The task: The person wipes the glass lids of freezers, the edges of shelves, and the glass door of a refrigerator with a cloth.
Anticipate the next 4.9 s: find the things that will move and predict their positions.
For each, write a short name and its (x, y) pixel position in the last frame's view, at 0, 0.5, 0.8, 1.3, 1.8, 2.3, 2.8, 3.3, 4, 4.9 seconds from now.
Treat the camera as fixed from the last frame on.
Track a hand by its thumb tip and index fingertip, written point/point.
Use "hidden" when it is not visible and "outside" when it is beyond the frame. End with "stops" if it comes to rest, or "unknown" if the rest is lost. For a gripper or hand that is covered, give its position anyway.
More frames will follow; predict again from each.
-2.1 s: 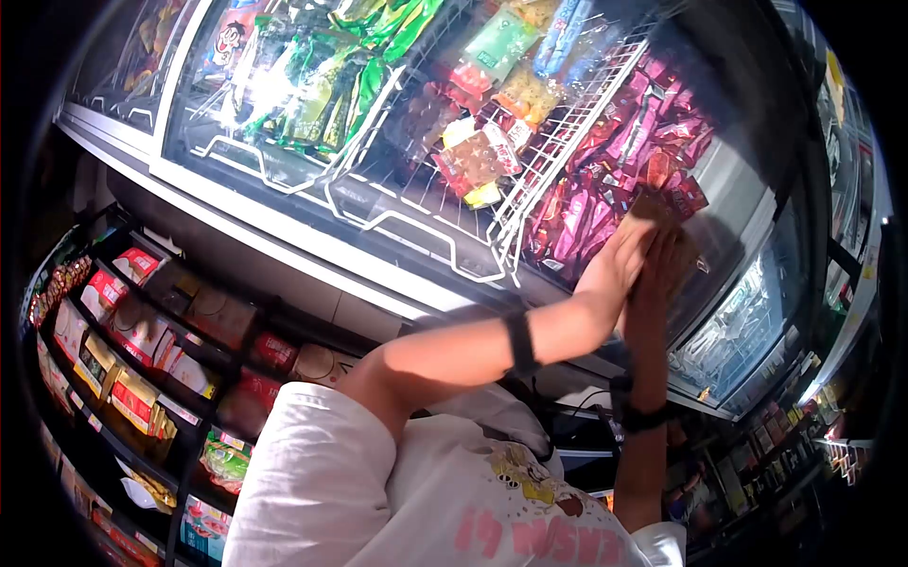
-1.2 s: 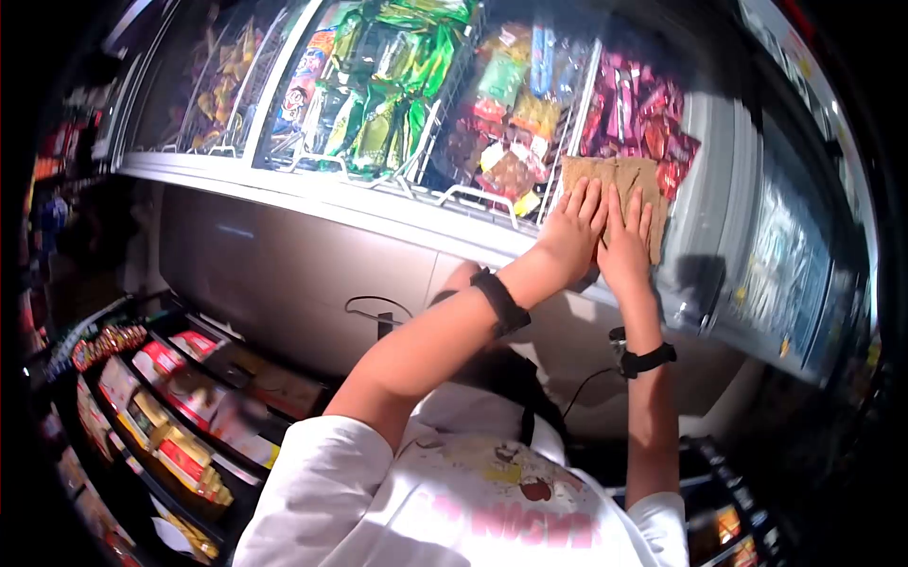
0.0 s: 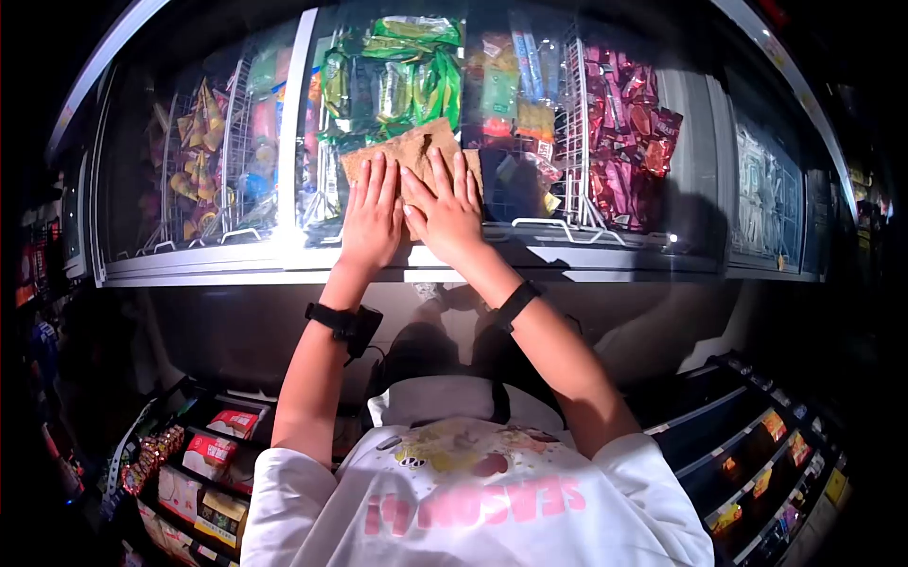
brown cleaning cloth: (411, 160) (568, 171) (562, 79) (570, 169) (538, 93) (555, 191) (502, 151) (506, 178) (460, 167) (451, 135)
left hand: (398, 197)/(393, 158) (565, 214)/(564, 172) (561, 107)/(556, 74) (571, 214)/(565, 173) (537, 123)/(527, 87) (555, 235)/(546, 196) (491, 197)/(480, 160) (494, 227)/(492, 214) (443, 214)/(441, 169) (445, 156)/(433, 115)
right hand: (409, 205)/(406, 168) (561, 220)/(568, 181) (557, 113)/(557, 80) (568, 217)/(570, 176) (536, 125)/(532, 90) (554, 238)/(555, 198) (498, 195)/(488, 156) (536, 212)/(531, 203) (450, 218)/(449, 176) (443, 157)/(440, 121)

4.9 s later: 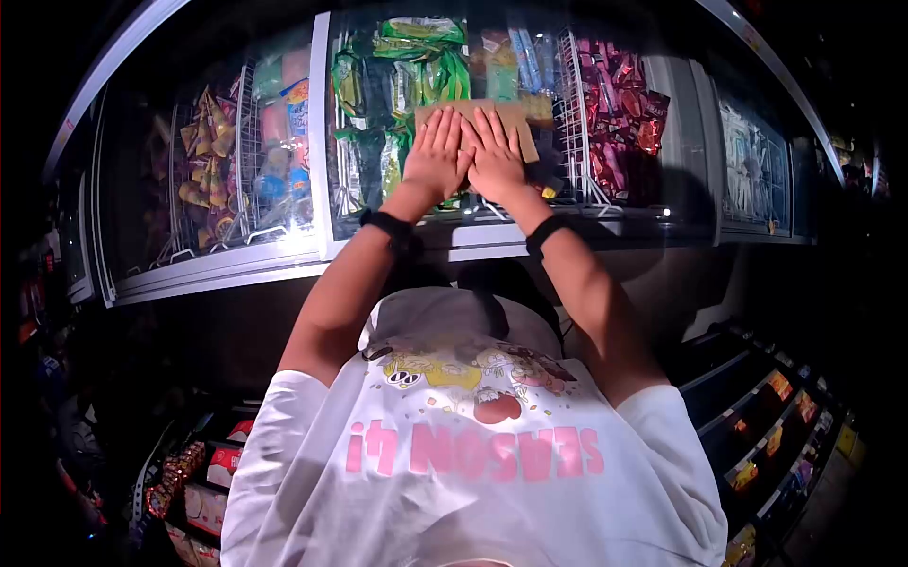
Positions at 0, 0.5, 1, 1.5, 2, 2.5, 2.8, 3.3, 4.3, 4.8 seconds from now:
brown cleaning cloth: (474, 128) (495, 180) (485, 114) (496, 172) (498, 161) (427, 165) (421, 178) (439, 169) (281, 202) (258, 186)
left hand: (470, 147)/(456, 110) (504, 229)/(472, 181) (496, 146)/(462, 111) (508, 210)/(479, 171) (505, 198)/(478, 154) (432, 203)/(406, 160) (428, 198)/(395, 154) (442, 194)/(416, 147) (268, 228)/(269, 206) (260, 209)/(246, 181)
right hand: (468, 148)/(462, 115) (496, 225)/(483, 181) (486, 144)/(472, 113) (500, 208)/(489, 170) (489, 194)/(484, 156) (421, 198)/(413, 160) (466, 178)/(476, 148) (536, 182)/(542, 158) (281, 225)/(279, 187) (261, 209)/(252, 180)

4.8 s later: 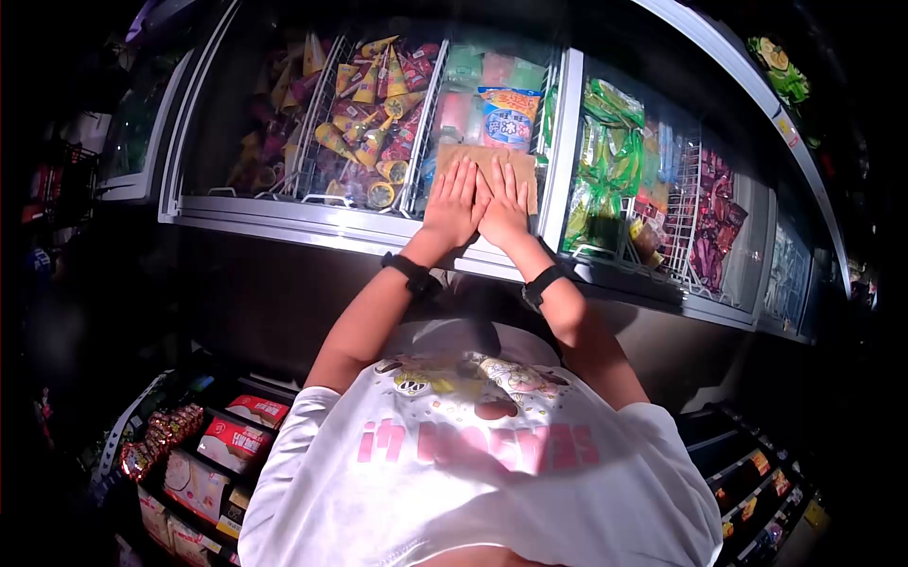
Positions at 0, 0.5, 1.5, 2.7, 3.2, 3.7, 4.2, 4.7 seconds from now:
brown cleaning cloth: (485, 173) (478, 172) (358, 123) (625, 229) (688, 193) (719, 287) (754, 306) (771, 316)
left hand: (485, 196)/(471, 160) (478, 200)/(462, 164) (352, 144)/(341, 115) (622, 255)/(615, 217) (689, 208)/(686, 176) (711, 305)/(714, 280) (748, 325)/(752, 302) (765, 341)/(774, 320)
right hand: (476, 196)/(475, 163) (467, 203)/(469, 168) (349, 151)/(356, 120) (615, 251)/(623, 229) (677, 206)/(684, 187) (716, 306)/(720, 294) (745, 324)/(752, 313) (762, 337)/(768, 327)

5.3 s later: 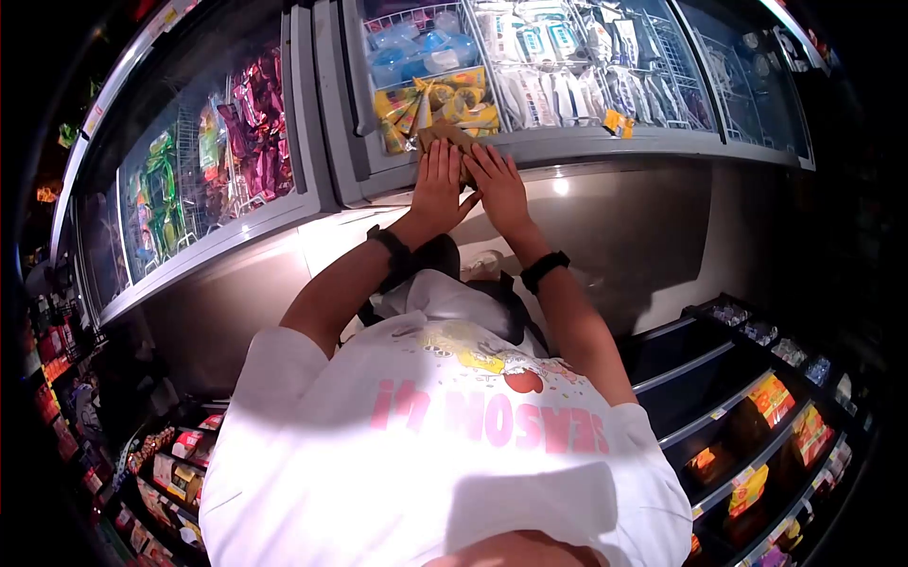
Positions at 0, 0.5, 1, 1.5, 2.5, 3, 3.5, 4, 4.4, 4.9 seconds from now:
brown cleaning cloth: (454, 147) (561, 130) (641, 135) (714, 138) (762, 141) (772, 200) (807, 316) (821, 327) (823, 347) (839, 358)
left hand: (479, 191)/(454, 144) (576, 180)/(566, 132) (634, 170)/(652, 148) (709, 156)/(717, 137) (764, 159)/(768, 145) (775, 194)/(775, 195) (808, 316)/(804, 310) (825, 325)/(825, 329) (824, 345)/(827, 352) (840, 358)/(843, 363)
right hand: (482, 182)/(468, 151) (584, 165)/(574, 142) (663, 171)/(657, 153) (721, 163)/(722, 146) (764, 169)/(770, 152) (774, 204)/(777, 198) (809, 314)/(808, 319) (818, 328)/(818, 334) (821, 337)/(822, 346) (836, 349)/(839, 355)

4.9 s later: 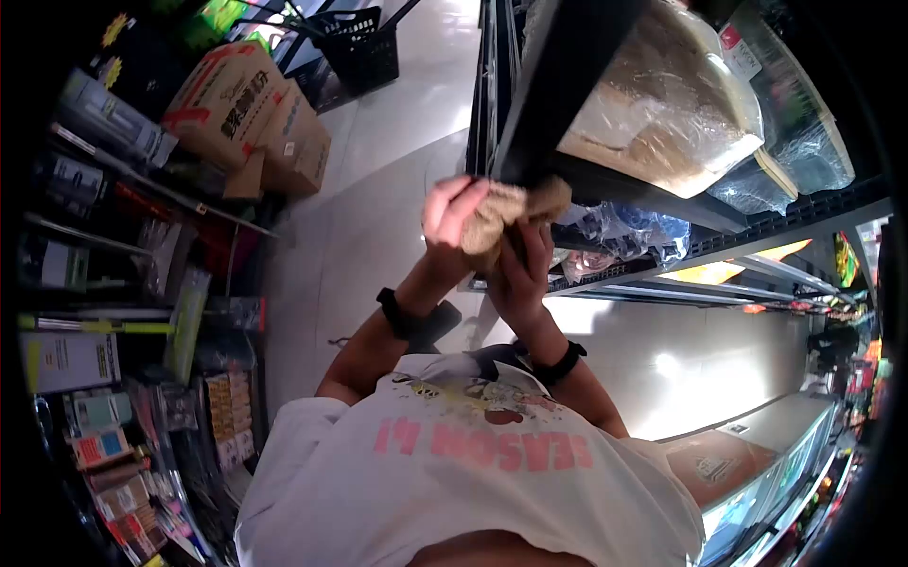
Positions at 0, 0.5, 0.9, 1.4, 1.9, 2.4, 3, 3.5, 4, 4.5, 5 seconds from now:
brown cleaning cloth: (505, 214) (508, 206) (495, 253) (498, 241) (596, 222) (521, 227) (495, 218) (487, 171) (453, 183) (462, 181) (480, 139)
left hand: (506, 218)/(485, 178) (500, 191)/(514, 146) (466, 244)/(499, 224) (473, 252)/(495, 236) (562, 250)/(601, 212) (498, 265)/(528, 250) (494, 252)/(475, 230) (468, 189)/(469, 147) (428, 179)/(451, 148) (453, 180)/(469, 162) (472, 124)/(490, 118)
right hand: (490, 252)/(498, 229) (488, 217)/(566, 187) (484, 255)/(536, 228) (503, 245)/(526, 224) (602, 228)/(622, 196) (519, 228)/(541, 196) (490, 238)/(528, 188) (465, 187)/(522, 155) (449, 207)/(489, 181) (446, 208)/(473, 192) (464, 161)/(499, 150)

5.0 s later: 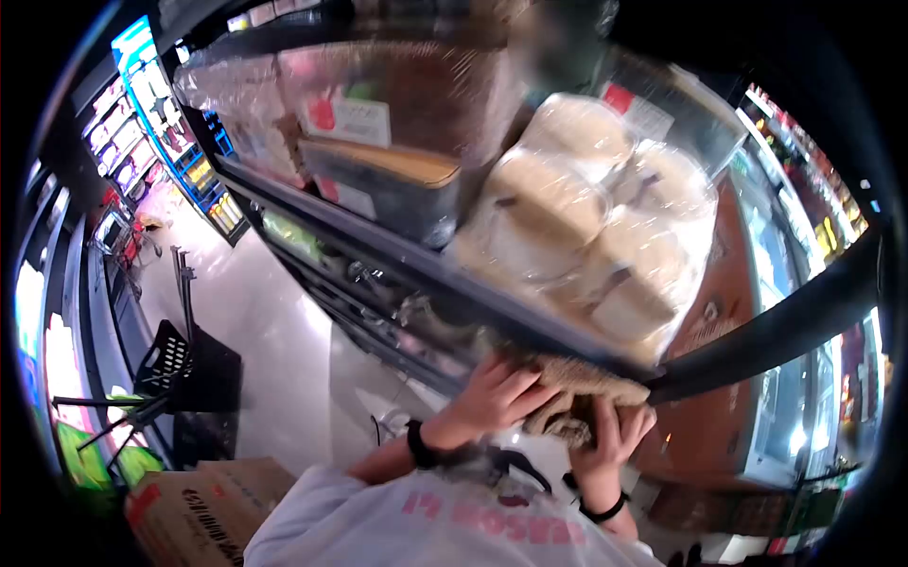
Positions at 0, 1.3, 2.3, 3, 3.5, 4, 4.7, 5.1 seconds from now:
brown cleaning cloth: (570, 397) (276, 220) (621, 394) (365, 264) (547, 357) (377, 265) (230, 186) (227, 187)
left hand: (539, 394)/(559, 380) (285, 225)/(272, 192) (600, 417)/(634, 378) (377, 304)/(364, 245) (515, 364)/(535, 340) (366, 293)/(369, 248) (237, 208)/(230, 174) (235, 201)/(227, 173)
right hand: (573, 416)/(599, 389) (292, 237)/(296, 206) (614, 419)/(646, 392) (380, 294)/(389, 257) (542, 362)/(577, 341) (387, 294)/(397, 252) (231, 197)/(237, 175) (231, 202)/(234, 174)

